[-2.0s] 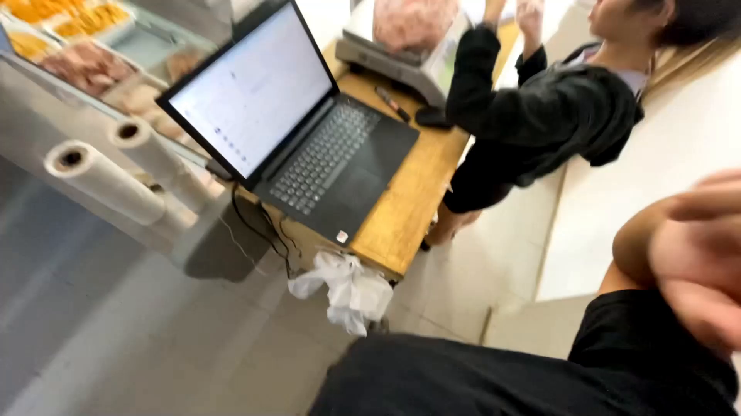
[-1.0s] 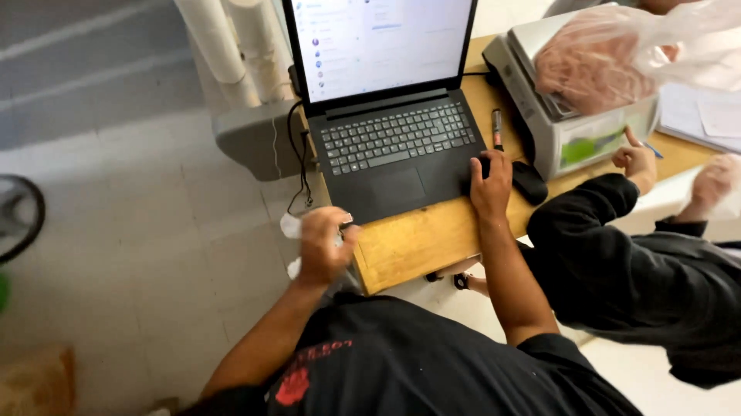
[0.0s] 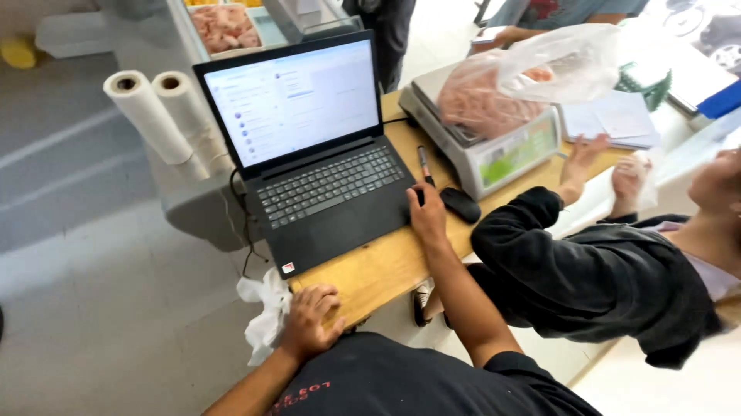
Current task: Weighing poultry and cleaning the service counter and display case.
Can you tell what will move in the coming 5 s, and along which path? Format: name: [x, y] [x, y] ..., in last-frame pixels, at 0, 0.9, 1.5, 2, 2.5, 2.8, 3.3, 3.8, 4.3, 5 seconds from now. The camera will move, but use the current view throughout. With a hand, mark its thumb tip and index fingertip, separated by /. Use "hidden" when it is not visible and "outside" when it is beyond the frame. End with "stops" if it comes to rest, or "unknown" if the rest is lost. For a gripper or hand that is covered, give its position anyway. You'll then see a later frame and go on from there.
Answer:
left hand: [345, 319]/[339, 306] [343, 338]/[342, 301] [347, 340]/[352, 302] [282, 351]/[289, 341] [55, 349]/[64, 333] [73, 354]/[89, 345] [39, 160]/[51, 153] outside [144, 51]/[164, 47] [130, 55]/[146, 48]
right hand: [410, 190]/[414, 186] [410, 192]/[415, 189] [414, 194]/[418, 192] [412, 219]/[417, 219] [122, 182]/[118, 181] [87, 222]/[104, 214] [13, 68]/[23, 49] [8, 51]/[27, 33] [81, 58]/[127, 61] [147, 40]/[167, 48]

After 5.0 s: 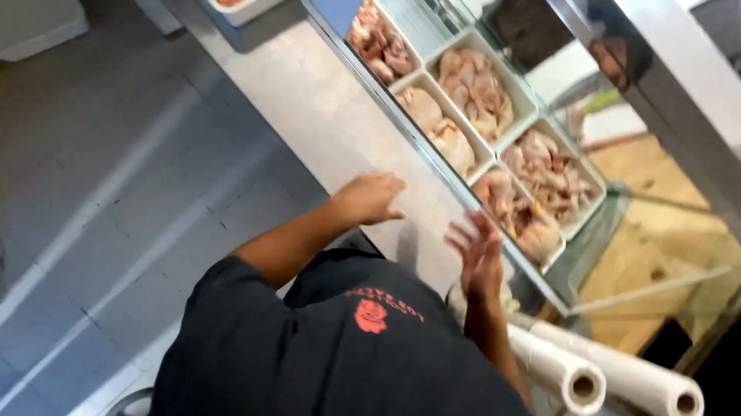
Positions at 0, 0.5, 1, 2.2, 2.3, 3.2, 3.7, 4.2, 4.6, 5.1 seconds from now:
thick white roll of plastic bags: [551, 367] [551, 367] [551, 367] [551, 367] [551, 367] [550, 371] [572, 412] [604, 390] [633, 405] [631, 407]
slimmer white roll of plastic bags: [625, 376] [625, 376] [625, 376] [625, 376] [625, 376] [625, 376] [637, 377] [667, 357] [673, 358] [649, 349]
left hand: [404, 215]/[403, 187] [374, 224]/[373, 201] [425, 291]/[435, 279] [501, 303]/[524, 268] [416, 288]/[433, 270] [537, 326]/[558, 308] [627, 386]/[680, 363] [648, 367]/[702, 351] [686, 379]/[703, 341] [652, 369]/[655, 323]
right hand: [502, 238]/[482, 212] [400, 245]/[403, 237] [444, 278]/[473, 279] outside/[602, 369] [574, 401]/[569, 375] [531, 373]/[579, 366] outside/[594, 415] [568, 392]/[606, 369] [595, 384]/[631, 380] [576, 375]/[625, 389]

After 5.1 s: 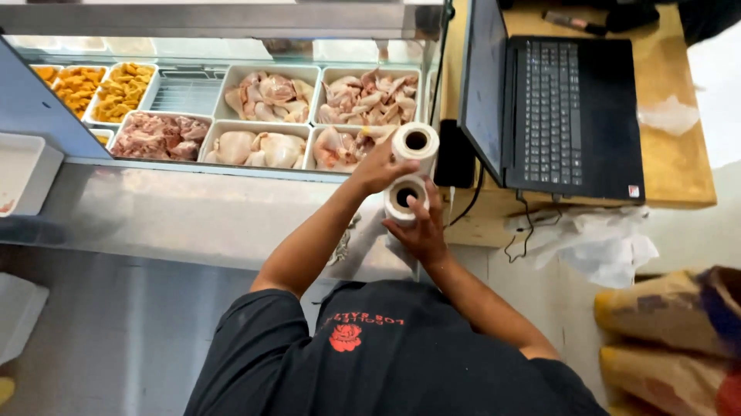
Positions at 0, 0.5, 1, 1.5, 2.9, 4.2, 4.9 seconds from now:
left hand: [425, 162]/[415, 127] [406, 162]/[405, 146] [400, 186]/[401, 172] [373, 204]/[376, 191] [446, 236]/[422, 237] [443, 242]/[420, 238] [440, 255]/[416, 243]
right hand: [382, 219]/[411, 196] [402, 244]/[430, 204] [407, 242]/[425, 212] [411, 246]/[425, 218] [705, 110]/[705, 103] [702, 114]/[705, 92] outside

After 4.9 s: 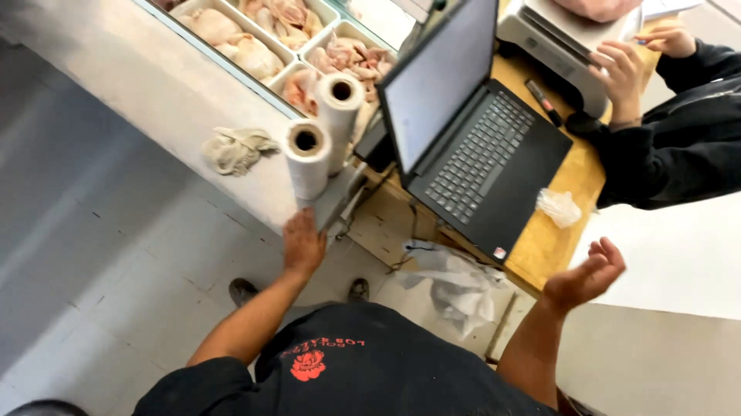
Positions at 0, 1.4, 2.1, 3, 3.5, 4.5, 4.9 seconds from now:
crumpled beige cleaning cloth: [239, 150] [225, 146] [209, 118] [195, 116] stops
left hand: [325, 231]/[310, 207] [62, 235]/[68, 240] outside outside outside outside outside
right hand: [607, 258]/[605, 243] [217, 126]/[234, 107] [188, 83]/[226, 82] [214, 58]/[243, 67] [224, 72]/[240, 71] [216, 63]/[234, 73] [209, 57]/[234, 67]

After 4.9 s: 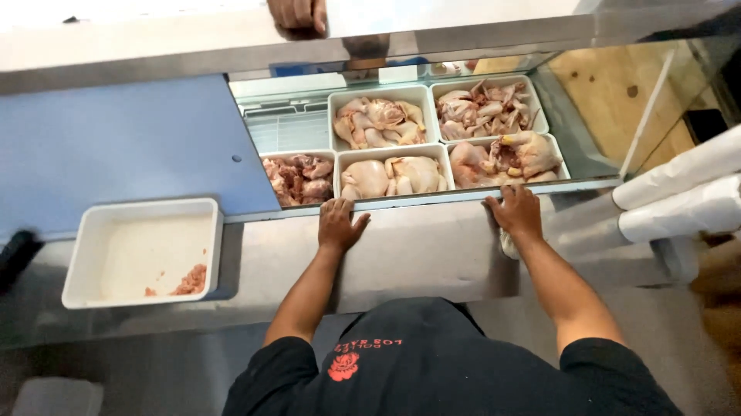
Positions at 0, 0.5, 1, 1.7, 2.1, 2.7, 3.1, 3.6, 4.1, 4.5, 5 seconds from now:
left hand: [370, 216]/[352, 206] [344, 209]/[343, 200] [342, 203]/[341, 200] [343, 206]/[341, 205] [338, 208]/[339, 202] [342, 209]/[339, 205] [340, 213]/[339, 206] [341, 210]/[339, 201] [349, 212]/[342, 210] [348, 212]/[341, 215] [354, 210]/[338, 204]
right hand: [485, 197]/[502, 188] [494, 199]/[512, 191] [494, 203]/[510, 198] [494, 206]/[508, 205] stops

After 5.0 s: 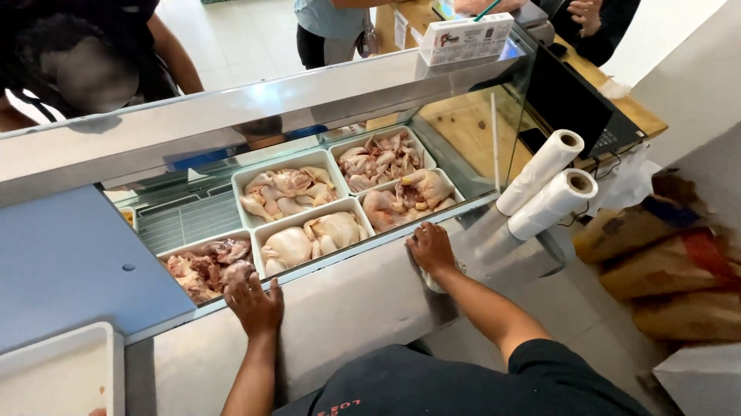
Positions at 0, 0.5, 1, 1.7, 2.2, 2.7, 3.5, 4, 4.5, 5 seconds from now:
right hand: [404, 239]/[415, 234] [404, 237]/[416, 225] [407, 236]/[418, 234] [407, 235]/[414, 227] [404, 235]/[416, 234] [406, 234]/[417, 232] [407, 235]/[420, 234] [409, 238]/[420, 233] [408, 238]/[418, 228] [413, 237]/[420, 217]

